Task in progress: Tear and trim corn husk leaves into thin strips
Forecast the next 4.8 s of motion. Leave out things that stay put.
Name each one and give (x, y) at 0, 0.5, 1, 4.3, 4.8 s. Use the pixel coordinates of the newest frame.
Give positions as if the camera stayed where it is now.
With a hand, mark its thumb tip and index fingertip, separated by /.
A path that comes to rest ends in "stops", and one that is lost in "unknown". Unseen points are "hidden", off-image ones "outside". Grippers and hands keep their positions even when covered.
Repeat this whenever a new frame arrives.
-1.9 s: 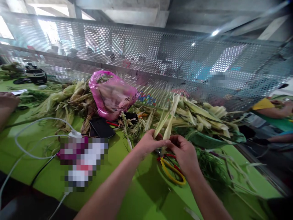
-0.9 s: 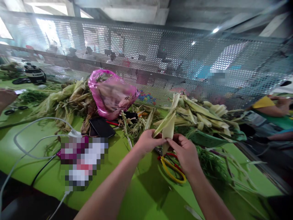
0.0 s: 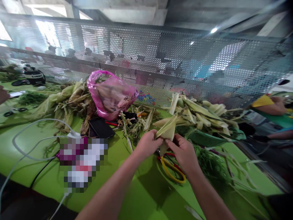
pale green corn husk bundle: (165, 131) (162, 129) (143, 122) (121, 118) (155, 131)
left hand: (162, 140)/(162, 139) (160, 138)/(159, 136) (149, 130)/(147, 131) (142, 110)/(146, 113) (161, 134)/(162, 138)

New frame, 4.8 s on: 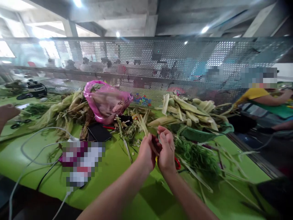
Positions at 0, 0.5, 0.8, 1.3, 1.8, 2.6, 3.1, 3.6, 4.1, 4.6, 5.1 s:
pale green corn husk bundle: (146, 131) (163, 135) (163, 135) (163, 136) (145, 133) (144, 129) (143, 133) (144, 135) (153, 136) (151, 134) (141, 134)
thin green plant strip: hidden hidden hidden hidden hidden hidden (199, 187) (198, 186) (201, 162) (206, 144) (200, 146)
left hand: (151, 133)/(153, 137) (165, 139)/(164, 149) (164, 139)/(162, 147) (162, 144)/(162, 148) (148, 130)/(150, 131) (146, 129)/(145, 133) (146, 131)/(146, 135) (148, 131)/(148, 136) (156, 137)/(156, 143) (154, 134)/(155, 141) (142, 129)/(143, 132)
right hand: (162, 134)/(160, 129) (164, 134)/(162, 133) (162, 136)/(161, 136) (162, 138)/(163, 139) (151, 143)/(150, 141) (154, 149)/(155, 156) (187, 166)/(184, 165) (185, 163)/(184, 165) (191, 152)/(194, 155) (210, 141)/(209, 136) (202, 151)/(203, 144)

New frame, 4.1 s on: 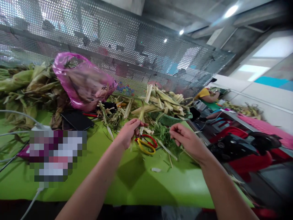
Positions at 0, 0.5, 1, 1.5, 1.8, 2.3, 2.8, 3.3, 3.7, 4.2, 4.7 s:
pale green corn husk bundle: (140, 120) (139, 118) (129, 118) (127, 114) (127, 111) (127, 112) (126, 112) (132, 113) (134, 114) (144, 129) (143, 119)
scissors with red and yellow handles: (145, 142) (145, 142) (145, 142) (143, 141) (158, 154) (153, 148) (152, 144) (151, 140) stops
thin green plant strip: (176, 138) (181, 124) (176, 126) hidden hidden hidden hidden hidden (140, 125) (149, 128) (151, 124)
left hand: (143, 121)/(143, 126) (142, 118)/(142, 124) (130, 113)/(132, 116) (129, 110)/(130, 114) (129, 109)/(130, 113) (129, 109)/(130, 114) (127, 109)/(128, 113) (135, 114)/(135, 119) (137, 117)/(137, 122) (143, 133)/(144, 138) (144, 119)/(144, 125)
right hand: (170, 131)/(171, 133) (184, 122)/(183, 118) (177, 130)/(178, 125) (152, 145)/(147, 136) (170, 160)/(159, 146) (160, 152)/(152, 146) unknown

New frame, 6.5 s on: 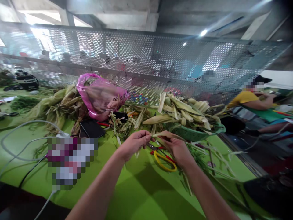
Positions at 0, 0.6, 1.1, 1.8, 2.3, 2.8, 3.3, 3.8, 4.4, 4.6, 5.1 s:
pale green corn husk bundle: (152, 137) (138, 125) (156, 142) (137, 124) (138, 126) (154, 134) (150, 147) (151, 149) (146, 149) (146, 153) (148, 156)
thin green plant strip: (155, 140) (143, 138) (158, 141) (143, 139) (148, 140) (156, 137) hidden hidden hidden hidden hidden
left hand: (152, 137)/(152, 141) (142, 131)/(141, 136) (157, 147)/(157, 150) (142, 131)/(143, 134) (145, 133)/(147, 135) (153, 140)/(156, 139) (150, 137)/(152, 138) (153, 137)/(150, 141) (149, 135)/(149, 139) (151, 140)/(151, 140) (150, 145)/(153, 143)
right hand: (157, 139)/(155, 139) (148, 143)/(143, 139) (161, 136)/(157, 136) (149, 143)/(144, 143) (152, 140)/(153, 138) (157, 136)/(158, 142) (159, 137)/(160, 139) (159, 139)/(159, 139) (154, 142)/(155, 145) (156, 141)/(157, 144) (158, 139)/(157, 139)

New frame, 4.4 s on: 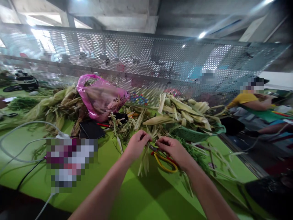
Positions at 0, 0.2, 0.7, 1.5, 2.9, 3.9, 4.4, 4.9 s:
pale green corn husk bundle: (147, 150) (147, 154) (149, 157) (150, 157) (147, 160) (148, 159) (146, 158) (146, 157)
left hand: (150, 136)/(150, 140) (152, 141)/(152, 141) (151, 146)/(154, 145) (152, 143)/(150, 140) (146, 142)/(151, 140) stops
right hand: (155, 143)/(156, 146) (157, 142)/(158, 145) (159, 140)/(158, 140) (156, 143)/(155, 144) (151, 143)/(152, 142) (153, 143)/(154, 141) (153, 143)/(152, 141) (156, 143)/(158, 143)

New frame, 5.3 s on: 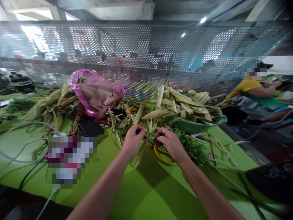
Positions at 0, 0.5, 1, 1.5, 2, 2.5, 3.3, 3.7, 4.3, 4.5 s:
pale green corn husk bundle: (144, 145) (144, 144) (143, 146) (139, 151) (141, 152) (147, 152) stops
left hand: (145, 131)/(144, 132) (147, 131)/(145, 132) (146, 131)/(144, 132) (146, 135)/(143, 133) (149, 138)/(151, 138) (149, 134)/(147, 134) (150, 135)/(148, 135) (151, 137)/(147, 132) (147, 136)/(151, 136) (148, 136)/(149, 136)
right hand: (158, 139)/(158, 138) (153, 135)/(154, 136) (153, 136)/(155, 138) (150, 138)/(152, 142) (151, 136)/(154, 140) (161, 131)/(162, 129) (150, 137)/(151, 138) (152, 136)/(153, 137) stops

